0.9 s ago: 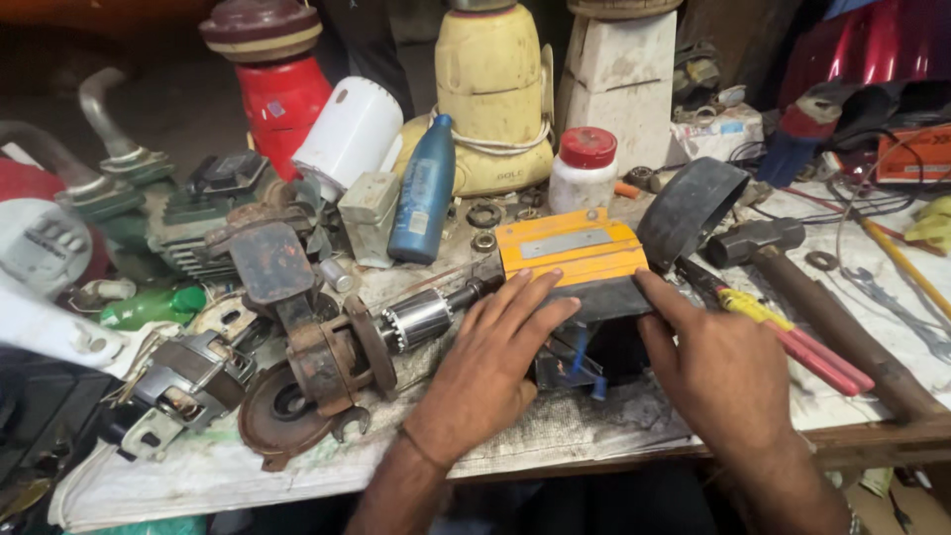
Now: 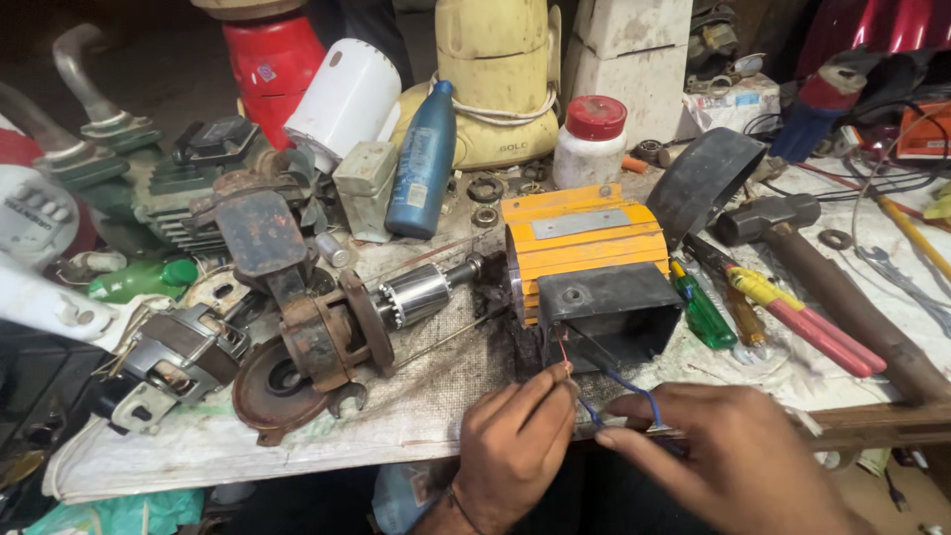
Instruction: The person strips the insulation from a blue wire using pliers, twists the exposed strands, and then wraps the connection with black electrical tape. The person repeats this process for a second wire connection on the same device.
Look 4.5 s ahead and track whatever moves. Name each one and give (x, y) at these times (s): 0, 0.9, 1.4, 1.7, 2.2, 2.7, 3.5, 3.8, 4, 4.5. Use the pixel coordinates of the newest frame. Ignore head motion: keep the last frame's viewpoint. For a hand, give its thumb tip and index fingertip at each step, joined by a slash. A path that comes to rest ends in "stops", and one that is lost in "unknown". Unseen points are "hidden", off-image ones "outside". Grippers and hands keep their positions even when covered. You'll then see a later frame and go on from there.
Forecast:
black electrical tape roll: hidden (571, 435) (548, 476) (550, 480) (561, 491) (571, 492) (615, 382) (594, 358) (587, 356) (596, 361)
blue wire with red lead: (584, 404) (539, 450) (534, 385) (537, 389) (543, 388) (545, 390) (571, 432) (571, 433) stops
left hand: (569, 399)/(567, 387) (542, 397)/(533, 379) (524, 389)/(521, 380) (532, 394)/(531, 383) (541, 395)/(540, 385) (543, 398)/(541, 389) (566, 399)/(571, 382) (570, 397)/(576, 374) (577, 401)/(583, 371) (574, 402)/(573, 370)
right hand: (628, 446)/(630, 419) (610, 483)/(612, 383) (580, 496)/(569, 463) (577, 486)/(579, 465) (593, 490)/(589, 479) (616, 483)/(596, 472) (630, 377)/(609, 338) (614, 376)/(605, 334) (612, 379)/(595, 337) (617, 378)/(610, 336)

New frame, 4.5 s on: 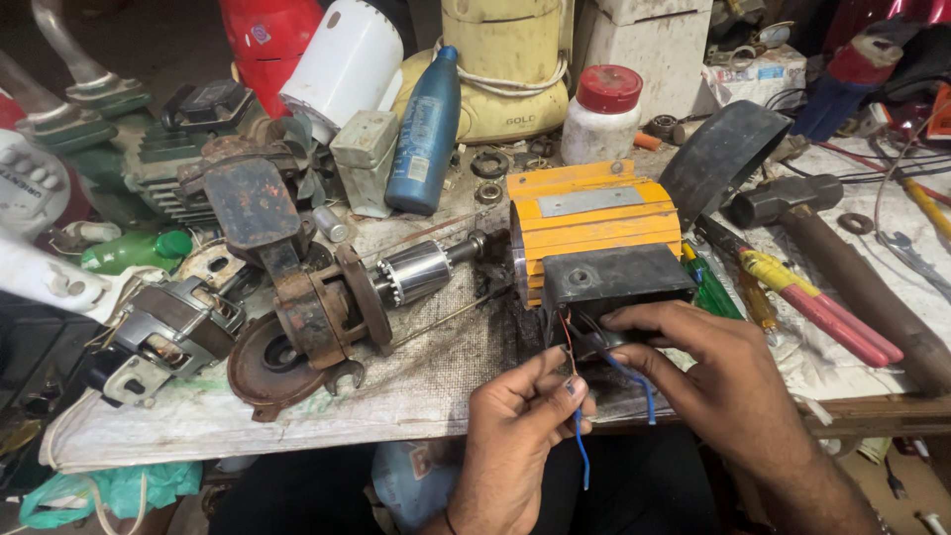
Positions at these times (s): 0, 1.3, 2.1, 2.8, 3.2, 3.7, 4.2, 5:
black electrical tape roll: (599, 343) (607, 351) (607, 351) (577, 358) (545, 350) (566, 371) (589, 376) (556, 379)
blue wire with red lead: (576, 419) (570, 422) (556, 428) (555, 441) (551, 441) (556, 442) (596, 442) (626, 433)
left hand: (575, 384)/(575, 352) (569, 382)/(569, 353) (561, 382)/(564, 351) (564, 379)/(576, 361) (564, 381)/(572, 370) (571, 382)/(579, 378) (600, 405)/(590, 374) (611, 421)/(552, 346)
right hand: (620, 361)/(615, 319) (629, 368)/(628, 335) (633, 370)/(634, 335) (614, 377)/(594, 358) (619, 363)/(613, 326) (592, 350)/(604, 314) (591, 347)/(599, 311) (594, 341)/(607, 311)

